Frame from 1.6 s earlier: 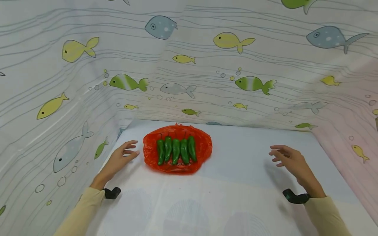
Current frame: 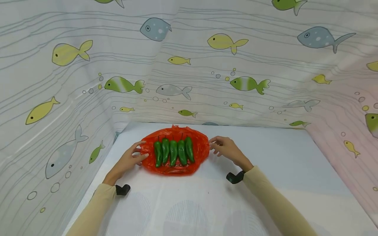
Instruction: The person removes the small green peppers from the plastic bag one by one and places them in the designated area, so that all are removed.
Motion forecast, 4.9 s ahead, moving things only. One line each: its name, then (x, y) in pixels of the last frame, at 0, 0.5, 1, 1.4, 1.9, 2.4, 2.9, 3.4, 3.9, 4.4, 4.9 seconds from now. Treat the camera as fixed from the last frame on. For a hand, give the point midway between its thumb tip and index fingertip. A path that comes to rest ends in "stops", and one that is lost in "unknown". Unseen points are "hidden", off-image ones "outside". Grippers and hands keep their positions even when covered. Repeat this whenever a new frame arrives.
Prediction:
small green pepper: (190, 149) (190, 149) (190, 149) (190, 149) (189, 151) (189, 151) (189, 152) (191, 153) (195, 150) (199, 147) (207, 146)
right hand: (207, 144) (193, 141) (185, 140) (183, 140) (183, 141) (182, 142) (182, 142) (183, 141) (187, 137) (193, 135) (201, 134)

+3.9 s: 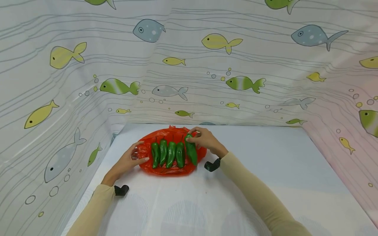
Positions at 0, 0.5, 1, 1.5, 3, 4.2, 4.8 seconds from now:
small green pepper: (191, 150) (196, 147) (204, 146) (215, 145) (229, 147) stops
right hand: (184, 138) (189, 135) (197, 134) (208, 133) (224, 133) stops

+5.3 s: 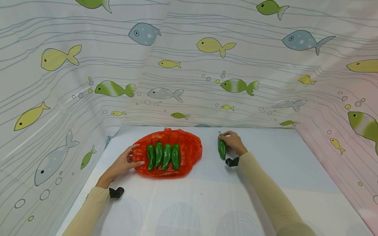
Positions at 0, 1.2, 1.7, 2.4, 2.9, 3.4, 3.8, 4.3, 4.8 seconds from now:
right hand: (218, 137) (220, 134) (213, 133) (199, 135) (192, 137) (185, 140) (180, 143) (176, 146) (174, 146)

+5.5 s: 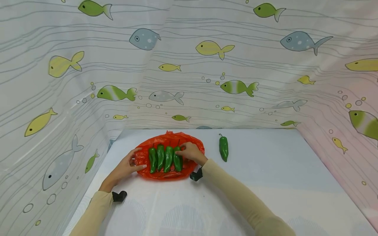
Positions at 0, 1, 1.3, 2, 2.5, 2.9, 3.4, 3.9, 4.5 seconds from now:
small green pepper: (178, 160) (177, 159) (176, 158) (182, 156) (188, 152) (194, 150) (202, 148) (213, 146) (224, 147)
right hand: (174, 151) (171, 149) (169, 146) (175, 143) (182, 140) (188, 138) (196, 136) (207, 134) (219, 134)

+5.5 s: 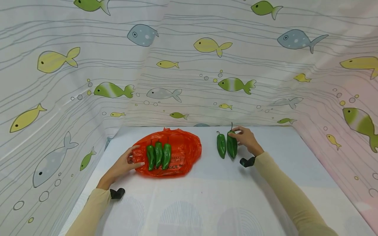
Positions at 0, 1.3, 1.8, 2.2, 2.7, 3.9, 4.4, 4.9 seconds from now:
right hand: (228, 133) (228, 135) (232, 134) (232, 132) (221, 131) (184, 142) (175, 144) (168, 146)

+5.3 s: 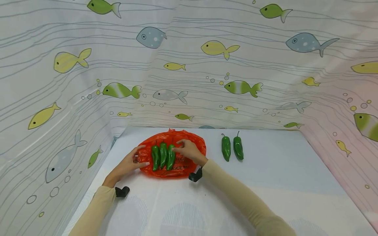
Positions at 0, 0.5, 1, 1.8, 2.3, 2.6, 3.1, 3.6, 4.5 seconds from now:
small green pepper: (171, 157) (171, 157) (171, 157) (175, 159) (175, 159) (176, 159) (179, 158) (185, 154) (201, 152)
right hand: (171, 147) (169, 148) (167, 149) (168, 149) (168, 147) (169, 148) (171, 145) (177, 142) (194, 139)

